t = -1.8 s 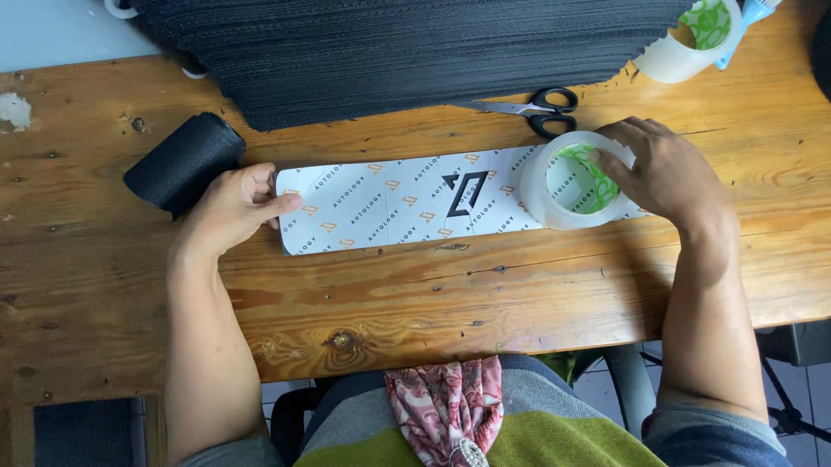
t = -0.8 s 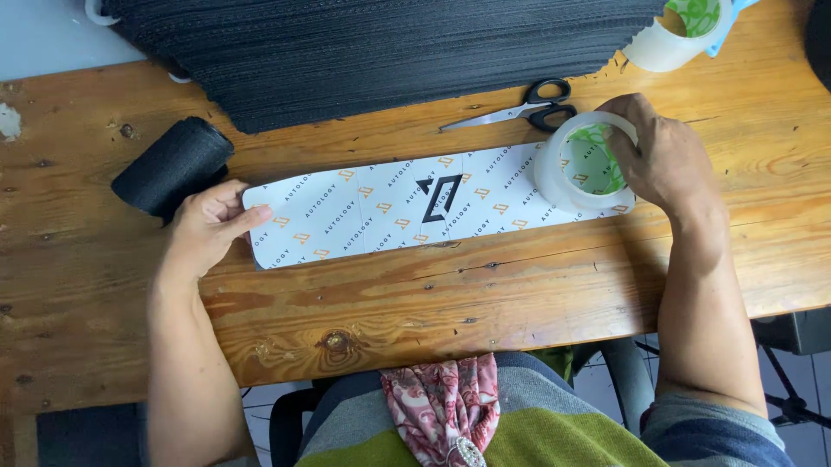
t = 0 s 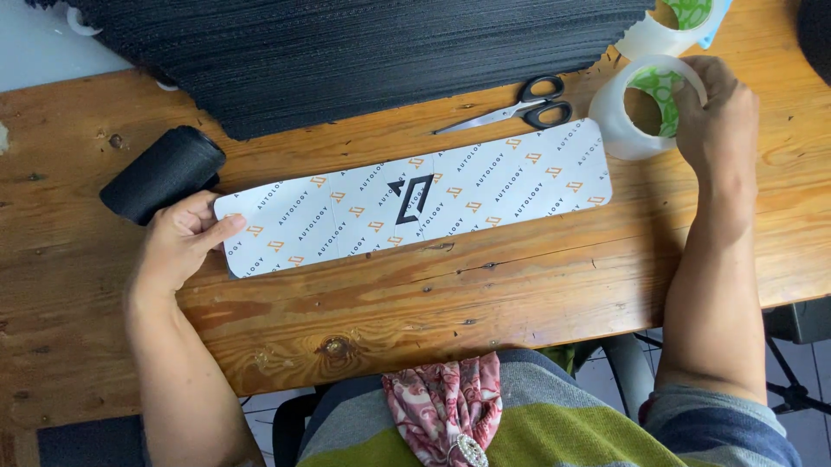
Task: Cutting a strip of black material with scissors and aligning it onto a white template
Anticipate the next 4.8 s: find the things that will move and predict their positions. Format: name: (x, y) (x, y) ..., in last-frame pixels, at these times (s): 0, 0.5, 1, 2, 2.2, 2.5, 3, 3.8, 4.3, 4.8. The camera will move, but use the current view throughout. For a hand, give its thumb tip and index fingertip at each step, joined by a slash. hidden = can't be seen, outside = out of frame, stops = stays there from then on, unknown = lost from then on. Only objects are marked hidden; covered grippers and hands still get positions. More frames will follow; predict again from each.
white printed template stacked with black strip: (414, 200) (420, 200) (392, 188) (406, 178) (405, 173) (405, 164) (403, 160) (407, 161) (404, 167) (400, 165)
roll of black material: (162, 174) (163, 175) (153, 166) (148, 158) (143, 158) (125, 155) (125, 155) (125, 155) (125, 155) (110, 131)
left hand: (242, 220)/(231, 228) (240, 219)/(234, 223) (220, 209)/(203, 217) (208, 201)/(190, 194) (201, 189)/(188, 174) (192, 182)/(186, 178) (191, 165)/(186, 185) (199, 169)/(199, 188) (205, 173)/(198, 172) (207, 160)/(202, 174)
right hand: (682, 86)/(676, 70) (603, 130)/(622, 103) (560, 149)/(566, 115) (583, 154)/(597, 147) (583, 153)/(596, 145) (602, 139)/(593, 137) (593, 130)/(592, 129) (587, 132)/(588, 133) (583, 137)/(580, 138) (568, 132)/(575, 140)

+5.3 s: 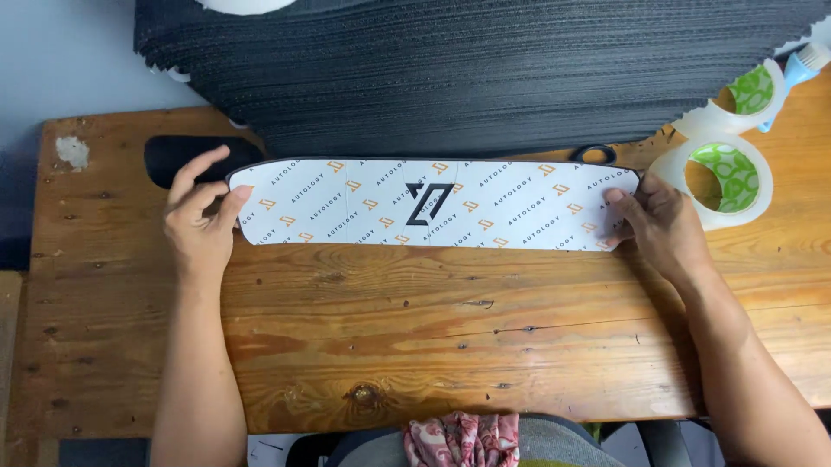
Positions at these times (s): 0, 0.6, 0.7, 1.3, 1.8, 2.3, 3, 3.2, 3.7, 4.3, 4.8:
white printed template stacked with black strip: (434, 204) (436, 203) (435, 202) (431, 201) (434, 204) (433, 202) (429, 203) (429, 204) (411, 206) (419, 205) (418, 205)
roll of black material: (201, 158) (194, 132) (191, 132) (186, 120) stops
left hand: (244, 184)/(236, 196) (241, 179)/(233, 189) (240, 178)/(233, 187) (243, 179)/(234, 195) (245, 175)/(241, 185) (243, 179)/(245, 182) (238, 180)/(239, 186) (239, 180)/(237, 186) (236, 174)/(222, 182) (236, 181)/(220, 194) (232, 189)/(217, 199)
right hand: (610, 193)/(619, 202) (622, 194)/(616, 197) (626, 192)/(619, 199) (628, 180)/(619, 197) (637, 179)/(631, 200) (636, 174)/(638, 192) (625, 173)/(631, 185) (627, 173)/(631, 184) (611, 185)/(611, 197) (615, 176)/(617, 185) (615, 168)/(618, 183)

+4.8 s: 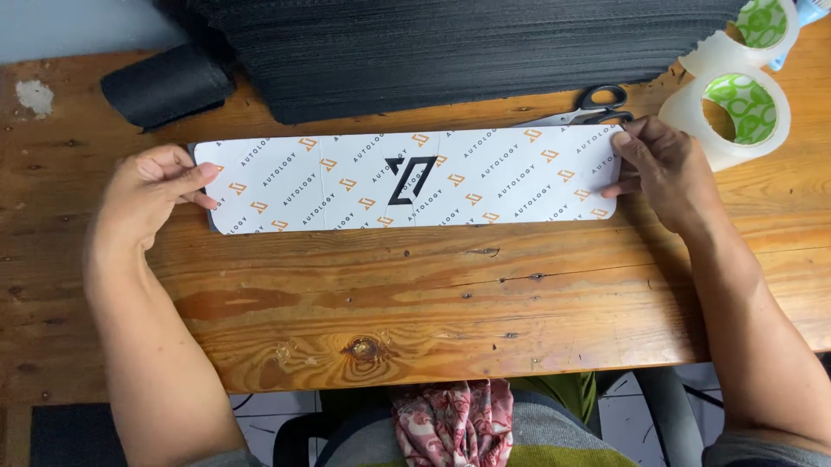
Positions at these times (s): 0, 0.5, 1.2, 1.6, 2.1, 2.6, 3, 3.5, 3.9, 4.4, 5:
white printed template stacked with black strip: (412, 179) (403, 191) (372, 210) (368, 215) (367, 220) (377, 199) (383, 195) (390, 196) (399, 198) (397, 209) (397, 221)
left hand: (215, 169)/(199, 180) (208, 178)/(201, 183) (185, 205)/(172, 202) (182, 207)/(163, 204) (178, 211)/(162, 205) (166, 177)/(167, 176) (177, 175)/(173, 179) (188, 174)/(186, 164) (204, 183)/(192, 179) (224, 201)/(220, 182) (295, 224)/(268, 192)
right hand: (619, 133)/(621, 149) (615, 145)/(623, 156) (576, 161)/(588, 168) (568, 171)/(571, 175) (563, 170)/(566, 175) (589, 152)/(590, 152) (593, 150)/(593, 150) (605, 145)/(597, 136) (609, 145)/(605, 142) (602, 152)/(594, 148) (600, 155)/(589, 153)

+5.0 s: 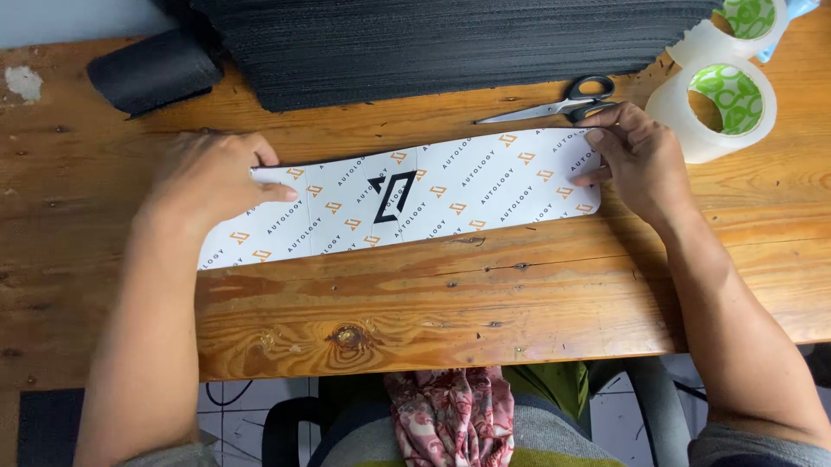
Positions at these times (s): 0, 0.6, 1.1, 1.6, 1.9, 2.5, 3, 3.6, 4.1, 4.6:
white printed template stacked with black strip: (396, 196) (392, 178) (390, 185) (389, 189) (389, 191) (382, 192) (369, 200) (361, 201) (361, 195) (358, 193)
left hand: (294, 198)/(268, 166) (316, 170)/(308, 144) (315, 173)/(308, 160) (300, 172)/(306, 154) (303, 173)/(301, 164) (295, 170)/(286, 167) (283, 186)/(276, 175) (273, 187)/(263, 177) (259, 169)/(263, 167) (268, 164)/(272, 163)
right hand: (595, 131)/(584, 129) (604, 124)/(595, 121) (591, 133)/(591, 127) (589, 138)/(585, 129) (589, 139)/(583, 127) (581, 144)/(577, 132) (564, 143)/(562, 134) (553, 144)/(550, 135) stops

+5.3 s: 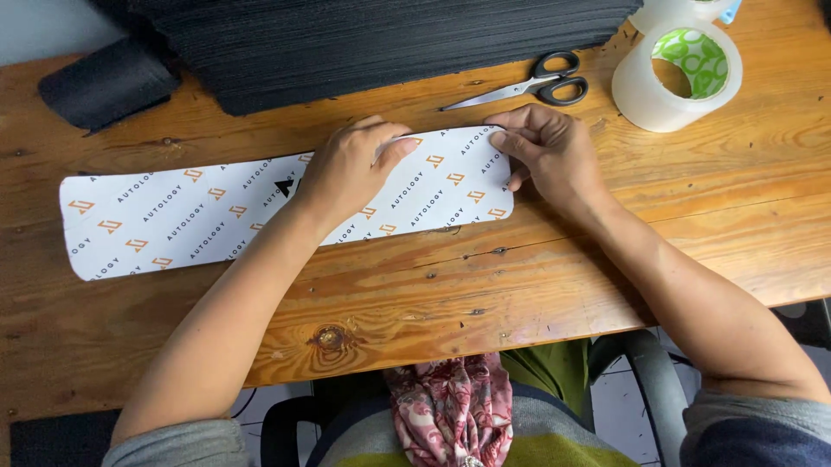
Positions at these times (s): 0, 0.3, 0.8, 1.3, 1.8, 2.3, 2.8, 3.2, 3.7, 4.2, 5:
white printed template stacked with black strip: (286, 201) (282, 203) (274, 212) (271, 218) (264, 227) (263, 226) (261, 230) (255, 230) stops
left hand: (408, 143)/(408, 134) (406, 150)/(400, 149) (403, 145)/(403, 146) (413, 154)/(415, 154) (424, 153)/(420, 163) (416, 158)/(409, 161) (427, 162)/(422, 165) (419, 148)/(409, 150) (416, 146)/(410, 153) (415, 146)/(408, 153) (422, 148)/(407, 157)
right hand: (492, 137)/(490, 123) (487, 144)/(484, 133) (488, 160)/(488, 169) (479, 159)/(482, 166) (474, 157)/(477, 171) (474, 156)/(477, 166) (469, 160)/(472, 170) (462, 180)/(470, 190) (459, 195)/(469, 203) (457, 196)/(470, 206) (458, 196)/(476, 210)

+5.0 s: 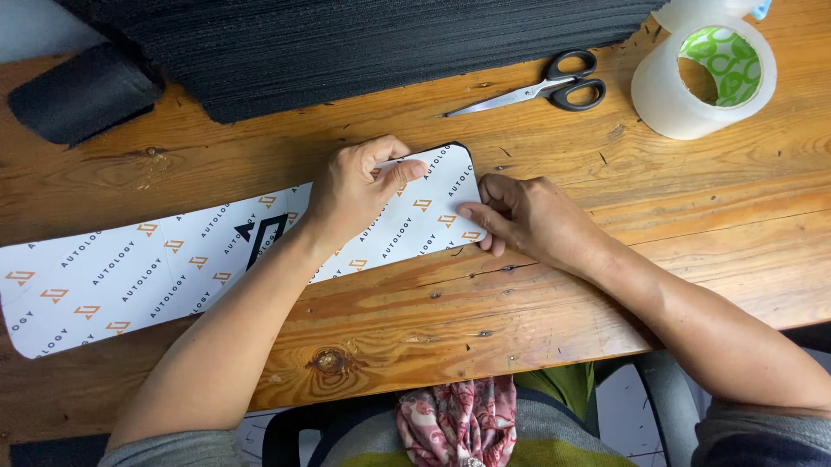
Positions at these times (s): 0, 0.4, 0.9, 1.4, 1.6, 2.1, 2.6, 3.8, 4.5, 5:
left hand: (426, 162)/(410, 170) (429, 167)/(414, 174) (430, 168)/(415, 175) (429, 157)/(423, 155) (441, 149)/(440, 154) (453, 145)/(446, 157) (456, 154)/(446, 164) (442, 135)/(431, 151) stops
right hand: (465, 212)/(484, 225) (472, 181)/(480, 197) (471, 176)/(483, 197) (468, 183)/(484, 201) (469, 184)/(484, 205) (470, 184)/(486, 201) (464, 204)/(486, 226) (471, 223)/(491, 242) (466, 225)/(486, 241) (469, 216)/(488, 242)

